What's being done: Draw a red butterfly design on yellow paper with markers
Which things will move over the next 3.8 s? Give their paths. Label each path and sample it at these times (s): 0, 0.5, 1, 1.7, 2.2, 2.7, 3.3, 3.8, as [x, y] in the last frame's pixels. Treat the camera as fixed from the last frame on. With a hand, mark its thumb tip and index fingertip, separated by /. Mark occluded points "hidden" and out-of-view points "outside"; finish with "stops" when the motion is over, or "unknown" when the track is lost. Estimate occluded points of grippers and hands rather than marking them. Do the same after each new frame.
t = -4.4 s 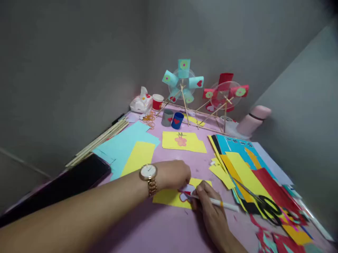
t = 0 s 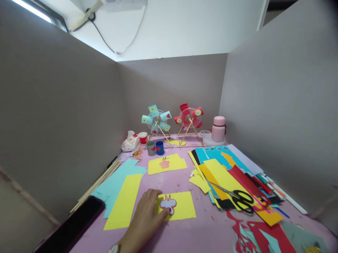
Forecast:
white marker with red tip: hidden [184, 199] [185, 209] [189, 203] [199, 192] [139, 180] [189, 192] [191, 210]
lilac paper butterfly template: [168, 204] [169, 201] [170, 202] [173, 197] [184, 184] [131, 183] [123, 185] [123, 185]
yellow paper with red butterfly outline: [174, 207] [169, 203] [168, 205] [169, 203] [165, 205] [161, 206] [164, 206] [167, 204]
left hand: [166, 206]/[164, 196] [165, 207]/[161, 199] [165, 208]/[164, 203] [160, 198]/[161, 197] unknown

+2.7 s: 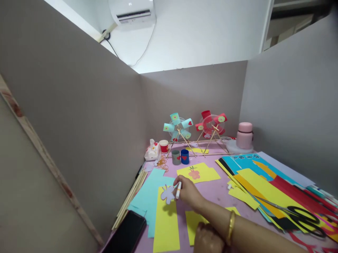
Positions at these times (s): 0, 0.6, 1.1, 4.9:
white marker with red tip: [178, 190] [243, 206] [245, 227] hidden
lilac paper butterfly template: [168, 194] [159, 196] stops
yellow paper with red butterfly outline: [206, 222] [216, 222] [214, 220] hidden
left hand: [228, 237]/[224, 233] [198, 211]/[199, 204] [201, 219]/[194, 203] unknown
right hand: [173, 191]/[173, 187] [229, 196]/[229, 196] [240, 230]/[233, 209] unknown

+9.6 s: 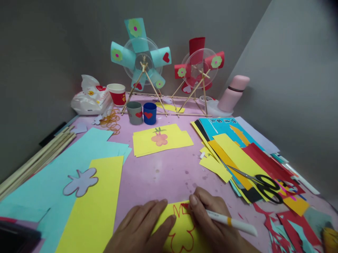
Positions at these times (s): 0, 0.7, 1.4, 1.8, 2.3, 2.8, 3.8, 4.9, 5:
left hand: [172, 252]/[171, 221] [170, 247]/[171, 219] [171, 245]/[173, 219] [167, 249]/[171, 220] [168, 246]/[172, 220] [166, 248]/[173, 220] stops
right hand: [190, 197]/[201, 218] [191, 196]/[203, 218] [188, 201]/[200, 222] [188, 203]/[199, 225] [189, 206]/[200, 233] [189, 205]/[199, 230] [188, 198]/[199, 219] [190, 204]/[203, 228] [189, 204]/[203, 229]

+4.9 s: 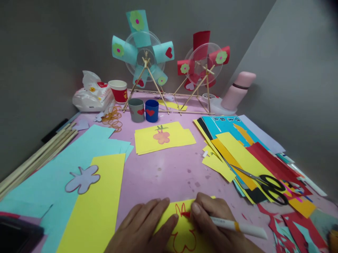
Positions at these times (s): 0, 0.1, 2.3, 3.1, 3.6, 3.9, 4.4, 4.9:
white marker with red tip: [225, 224] [225, 224] [218, 224] [219, 224] [217, 225] stops
right hand: [193, 203]/[206, 228] [192, 204]/[206, 229] [184, 205]/[193, 224] [186, 205]/[194, 225] [184, 205]/[193, 225] [185, 204]/[192, 225] [185, 207]/[193, 229] [184, 206]/[195, 229]

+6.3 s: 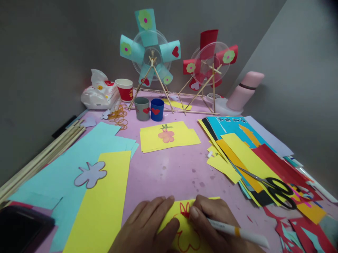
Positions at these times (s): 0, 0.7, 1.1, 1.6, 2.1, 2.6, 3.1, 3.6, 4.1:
white marker with red tip: [226, 228] [225, 228] [236, 205] [235, 213] [228, 248] [224, 248] [221, 246] [219, 246] [216, 245]
left hand: [178, 249]/[174, 228] [171, 245]/[173, 224] [171, 244]/[173, 223] [168, 239]/[172, 228] [168, 237]/[167, 231] [169, 235]/[167, 232] [168, 237]/[167, 233] [169, 237]/[168, 232] [171, 236]/[169, 230]
right hand: [191, 209]/[203, 233] [189, 210]/[204, 232] [209, 186]/[207, 206] [202, 190]/[207, 201] [200, 215]/[201, 239] [193, 212]/[202, 237] [189, 212]/[199, 235] [187, 213]/[195, 237] [183, 216]/[195, 240]

